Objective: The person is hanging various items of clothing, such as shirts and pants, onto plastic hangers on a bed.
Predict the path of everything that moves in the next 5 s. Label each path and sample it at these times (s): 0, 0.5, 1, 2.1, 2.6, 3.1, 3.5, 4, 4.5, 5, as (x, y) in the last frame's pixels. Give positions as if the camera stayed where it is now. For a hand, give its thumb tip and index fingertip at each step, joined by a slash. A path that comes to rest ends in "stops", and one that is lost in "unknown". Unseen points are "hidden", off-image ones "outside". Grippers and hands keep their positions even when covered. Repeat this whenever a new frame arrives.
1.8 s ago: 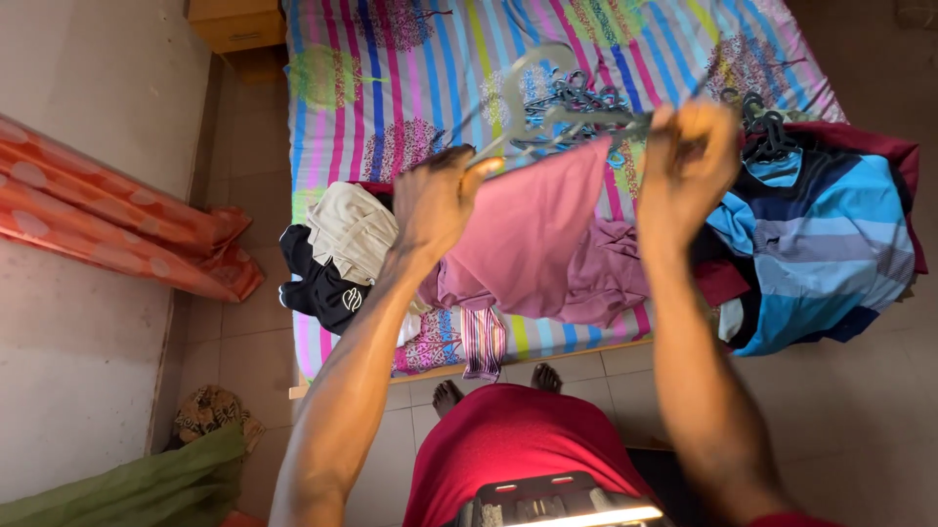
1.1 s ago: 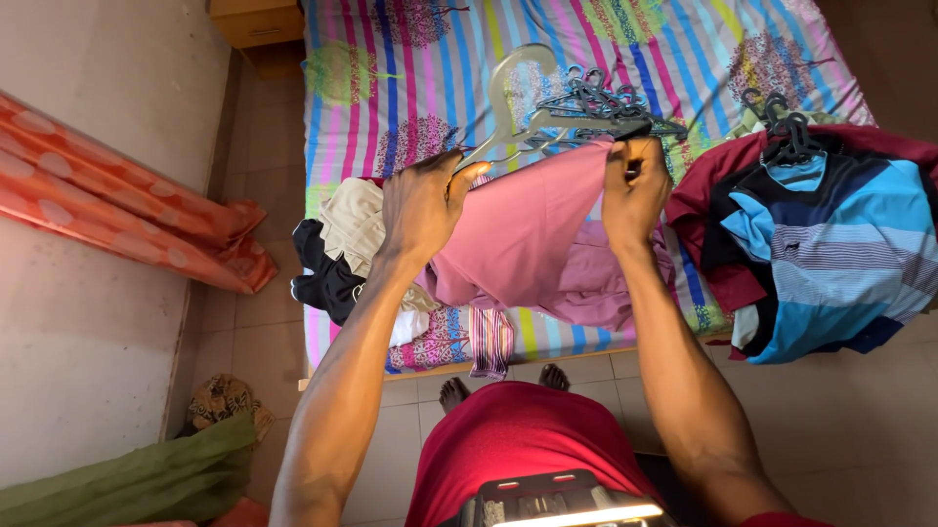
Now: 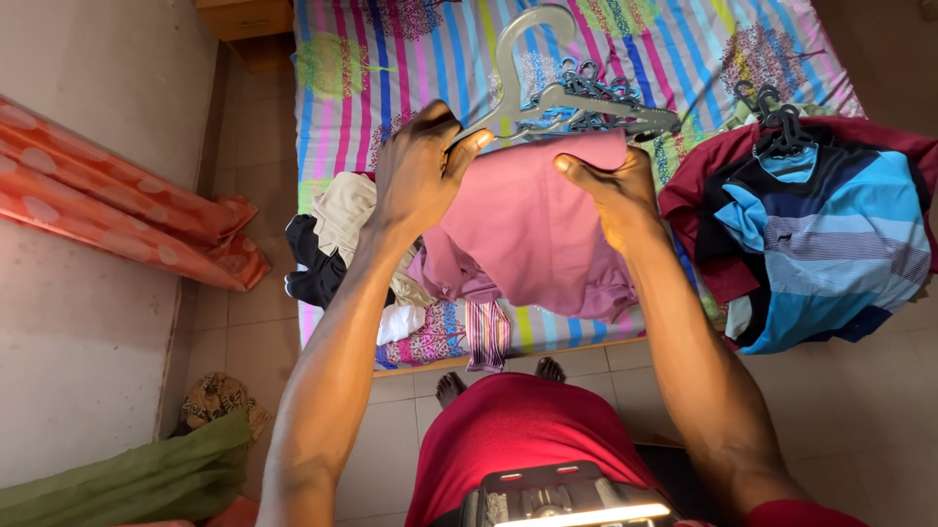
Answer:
grey plastic hanger: (535, 105) (531, 100) (529, 102) (518, 93) (518, 77) (510, 35) hidden hidden hidden (509, 43)
pink trousers: (531, 217) (523, 222) (536, 214) (513, 214) (520, 194) (510, 183) (489, 154) (495, 151) (514, 151) (541, 156)
left hand: (490, 137)/(457, 148) (491, 130)/(445, 149) (491, 132)/(441, 157) (479, 124)/(431, 158) (472, 110)/(423, 144) (449, 77)/(423, 123) (366, 29)/(375, 55) (388, 52)/(433, 58) (448, 32)/(459, 59) (474, 39)/(482, 109)
right hand: (562, 163)/(572, 154) (587, 162)/(590, 139) (626, 155)/(622, 156) (565, 197)/(570, 180) (546, 224)/(553, 209) (542, 257)/(553, 218) (537, 251)/(541, 243) (549, 217)/(512, 228) (545, 225)/(503, 225) (545, 239)/(525, 241)

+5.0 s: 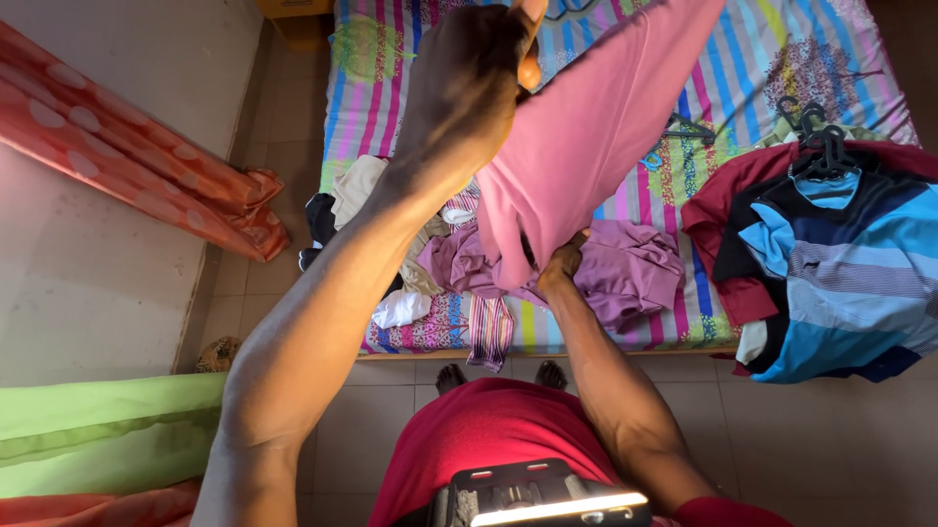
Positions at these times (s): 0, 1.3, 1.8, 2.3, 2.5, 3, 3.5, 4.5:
grey plastic hanger: (564, 9) (524, 75) (516, 139) (521, 118) (489, 142) (439, 146) (455, 188) (396, 220)
pink trousers: (579, 139) (526, 164) (503, 235) (482, 181) (474, 164) (464, 191) (457, 206) (421, 243)
pink shirt with red trim: (623, 268) (623, 268) (623, 268) (623, 268) (623, 268) (623, 268) (571, 211) (529, 172)
left hand: (528, 1)/(527, 79) (499, 118)/(470, 170) (469, 170)/(427, 202) (543, 218)/(522, 174) (549, 209)/(537, 183) (416, 198)/(422, 178) (437, 232)/(435, 224) (381, 243)/(378, 246)
right hand: (571, 227)/(550, 228) (592, 154)/(598, 141) (579, 156)/(585, 146) (595, 195)/(599, 187) (542, 243)/(539, 219) (529, 279)/(535, 255) (575, 292)/(582, 283) (496, 227)/(499, 207)

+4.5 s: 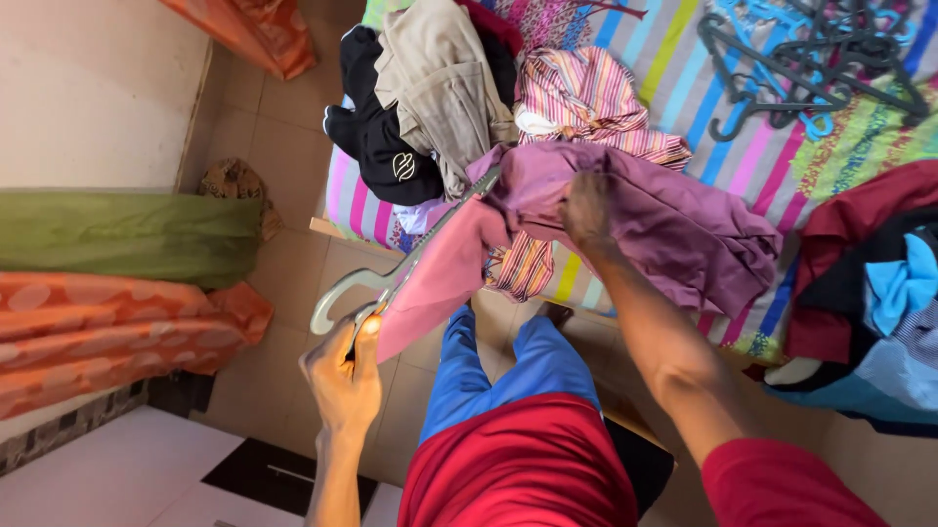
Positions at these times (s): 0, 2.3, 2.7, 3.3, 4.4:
grey plastic hanger: (407, 263) (478, 166) (435, 289) stops
pink trousers: (443, 271) (564, 231) (518, 338) stops
pink shirt with red trim: (645, 227) hidden outside outside hidden
left hand: (373, 319)/(370, 311) (456, 173)/(455, 166) (615, 227)/(627, 133) unknown

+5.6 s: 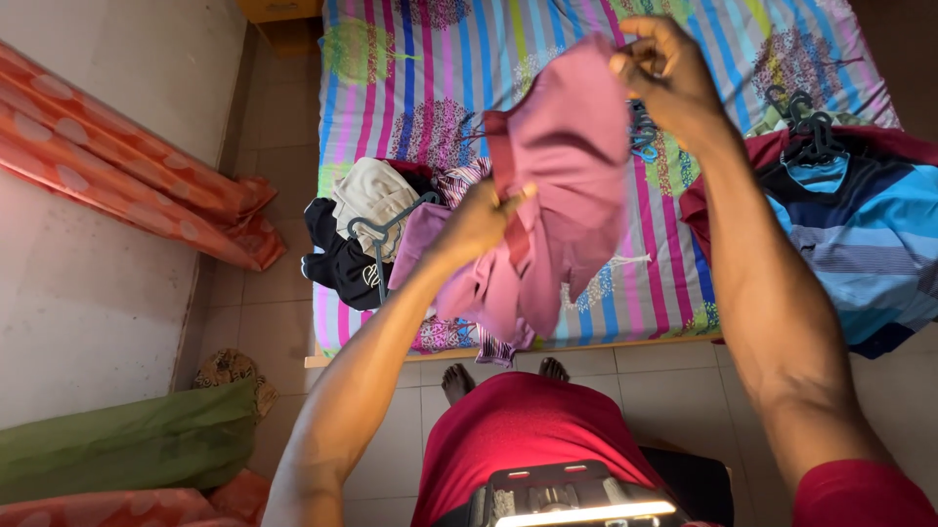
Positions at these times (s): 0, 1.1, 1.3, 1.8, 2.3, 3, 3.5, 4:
pink shirt with red trim: (557, 190) (458, 240) (466, 267) (525, 269) (529, 252) (520, 242) (505, 252) (505, 284)
left hand: (529, 197)/(519, 201) (420, 192)/(426, 184) (422, 192)/(436, 196) (453, 305)/(449, 302) (426, 248)/(445, 249) (440, 247)/(459, 239) (477, 258)/(491, 248) (497, 273)/(505, 268)
right hand: (613, 67)/(621, 39) (570, 251)/(567, 250) (584, 231)/(577, 230) (658, 168)/(664, 162) (652, 176)/(660, 178) (610, 179)/(620, 178) (526, 194)/(535, 187) (540, 204)/(547, 200)

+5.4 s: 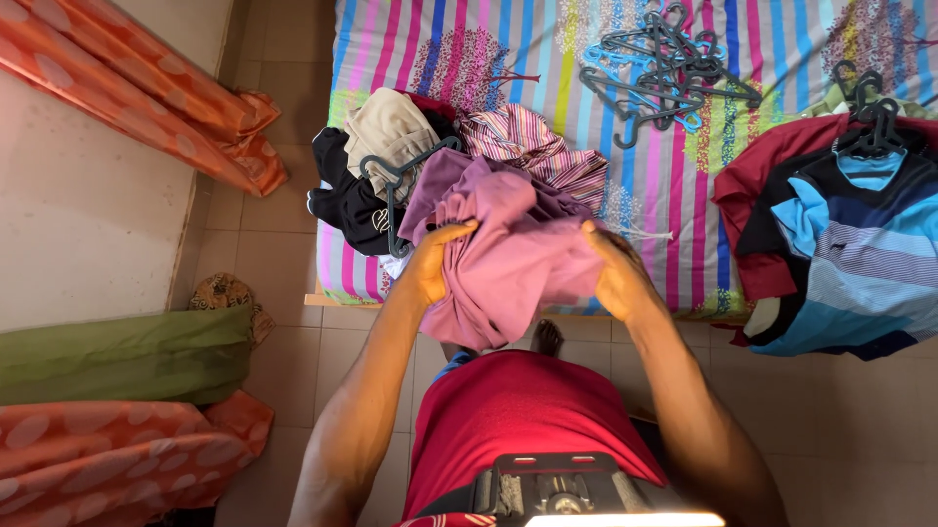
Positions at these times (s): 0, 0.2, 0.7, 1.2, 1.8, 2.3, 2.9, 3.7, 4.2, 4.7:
grey plastic hanger: (400, 176) (400, 176) (400, 176) (400, 176) (400, 176) (374, 104) (477, 56) (557, 246) (530, 257) hidden
pink trousers: (443, 183) (443, 183) (443, 183) (443, 183) (443, 183) (393, 61) (447, 93) (493, 244) (488, 265) (445, 139)
pink shirt with red trim: (506, 261) (504, 255) (494, 257) (376, 231) (307, 239) (294, 207) (301, 185) (401, 157) (459, 218) (534, 181)
left hand: (472, 231)/(485, 224) (470, 232)/(480, 220) (456, 263)/(466, 263) (315, 246)/(329, 223) (265, 210)/(263, 197) (273, 213)/(270, 209) (284, 172)/(292, 156) (386, 75)/(404, 66) (498, 151)/(522, 148) (542, 174)/(516, 199)
right hand: (589, 230)/(582, 235) (563, 239)/(559, 234) (576, 172)/(567, 166) (480, 182)/(483, 173) (413, 168)/(417, 164) (389, 132)/(394, 144) (530, 105)/(515, 134) (564, 232)/(558, 257) (527, 218)/(530, 234) (569, 165)/(549, 153)

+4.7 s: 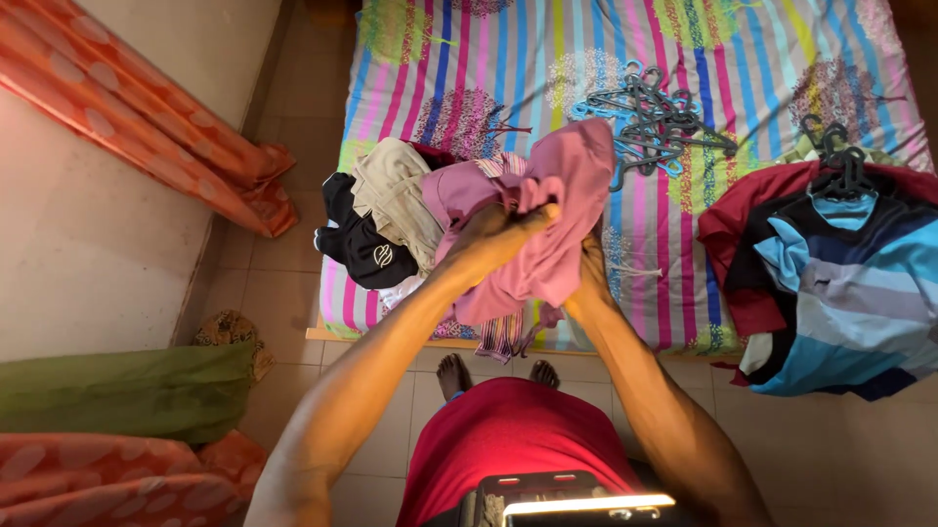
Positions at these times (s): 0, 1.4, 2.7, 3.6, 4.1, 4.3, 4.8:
grey plastic hanger: hidden (540, 329) hidden hidden (511, 163) (576, 155) (668, 138)
pink trousers: (466, 190) (491, 178) hidden hidden hidden (496, 194) (536, 171)
pink shirt with red trim: (545, 227) (541, 244) (528, 225) (513, 236) (526, 277) (551, 268) (595, 250)
left hand: (554, 221)/(528, 245) (535, 190)/(535, 210) (503, 103)/(498, 124) (515, 135)/(498, 153) (536, 175)/(518, 173) (510, 197)/(476, 175) (496, 206)/(497, 200)
right hand: (578, 211)/(558, 201) (572, 244)/(572, 250) (543, 319)/(529, 315) (573, 232)/(604, 196) (541, 189)/(541, 179) (595, 171)/(589, 169) (682, 137)/(691, 143)

